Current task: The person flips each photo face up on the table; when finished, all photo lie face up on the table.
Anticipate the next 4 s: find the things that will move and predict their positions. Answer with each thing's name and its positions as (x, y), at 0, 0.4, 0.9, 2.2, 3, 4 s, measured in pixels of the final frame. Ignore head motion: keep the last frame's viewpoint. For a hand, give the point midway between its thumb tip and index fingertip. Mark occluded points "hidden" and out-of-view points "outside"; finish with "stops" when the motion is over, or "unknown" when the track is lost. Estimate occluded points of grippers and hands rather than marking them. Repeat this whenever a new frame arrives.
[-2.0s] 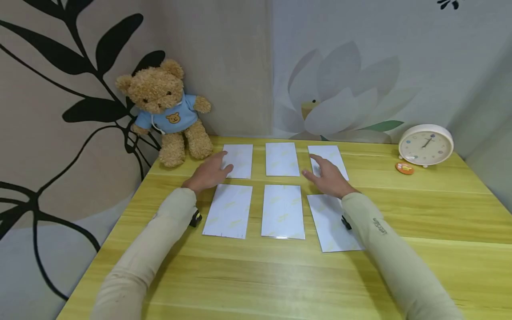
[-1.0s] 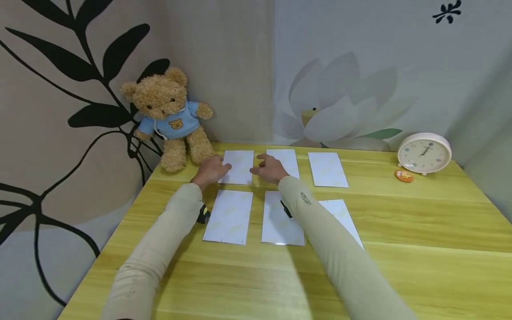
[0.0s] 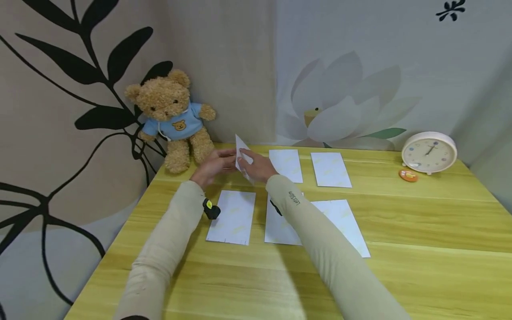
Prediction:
left hand: (234, 153) (236, 148) (231, 152) (235, 155) (272, 160) (277, 151)
right hand: (234, 154) (238, 146) (249, 149) (267, 149) (290, 168) (278, 151)

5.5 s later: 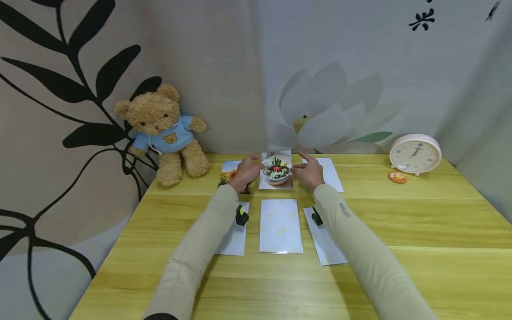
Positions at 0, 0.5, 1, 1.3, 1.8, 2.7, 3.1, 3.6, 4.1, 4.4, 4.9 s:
green monstera leaves photo: (328, 174) (328, 174) (328, 174) (328, 174) (322, 173) (316, 165) (317, 160) (320, 166) (321, 175) stops
left hand: (257, 161) (258, 162) (287, 163) (303, 164) (302, 161) (314, 155) (316, 156) (307, 161) (311, 165) (313, 163) (273, 173)
right hand: (291, 160) (291, 165) (292, 166) (317, 168) (328, 172) (315, 155) (324, 153) (334, 161) (329, 167) (329, 168) (329, 179)

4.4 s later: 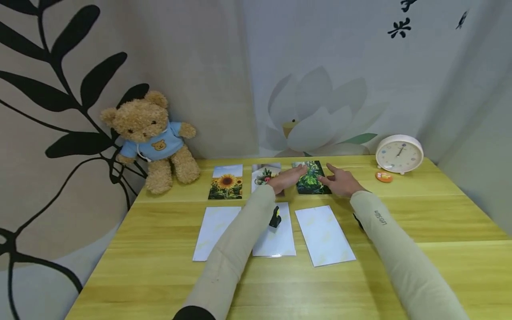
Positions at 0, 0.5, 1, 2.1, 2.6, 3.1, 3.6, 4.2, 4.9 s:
fruit tart photo: (215, 231) (215, 231) (215, 231) (217, 230) (219, 226) (209, 227) (207, 215) (209, 217) (208, 225)
left hand: (303, 165) (264, 176) (208, 206) (195, 213) (204, 212) (207, 205) (206, 213) (199, 216) (196, 219)
right hand: (318, 170) (319, 181) (275, 206) (221, 232) (207, 223) (207, 211) (225, 200) (230, 204) (228, 215)

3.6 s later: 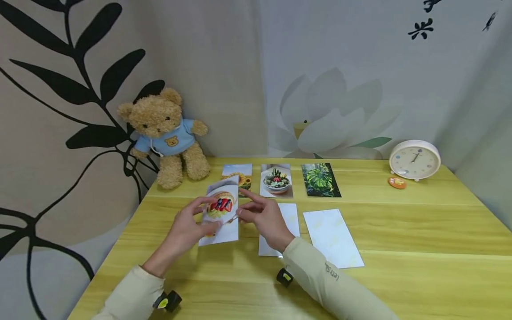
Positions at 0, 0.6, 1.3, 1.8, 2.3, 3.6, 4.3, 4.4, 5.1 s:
fruit tart photo: (220, 211) (222, 212) (220, 222) (220, 228) (226, 229) (226, 213) (228, 214) (227, 214) (225, 223)
left hand: (216, 210) (208, 212) (205, 215) (207, 213) (203, 208) (200, 197) (201, 213) stops
right hand: (234, 199) (239, 203) (237, 214) (244, 205) (244, 210) (238, 210) (240, 211) (239, 212) (233, 217)

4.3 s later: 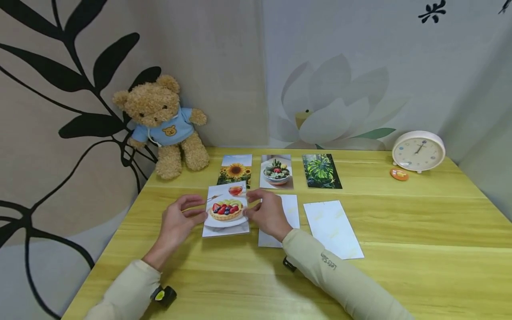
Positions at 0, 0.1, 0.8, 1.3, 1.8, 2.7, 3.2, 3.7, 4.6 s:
yellow ginkgo leaf photo: (287, 215) (287, 215) (287, 215) (287, 215) (287, 215) (287, 215) (273, 218) (270, 212) (273, 211)
left hand: (200, 205) (200, 206) (203, 207) (206, 206) (231, 208) (258, 208) (254, 202) (261, 195) (254, 203)
right hand: (240, 204) (238, 204) (233, 210) (231, 210) (246, 213) (275, 217) (261, 206) (262, 198) (286, 195)

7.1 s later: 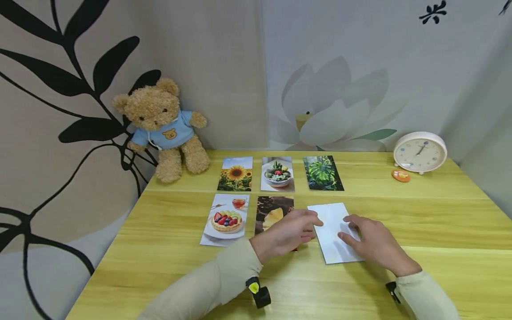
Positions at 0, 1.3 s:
croissant and coffee photo: (334, 233) (337, 202)
left hand: (315, 219) (324, 204)
right hand: (335, 228) (348, 192)

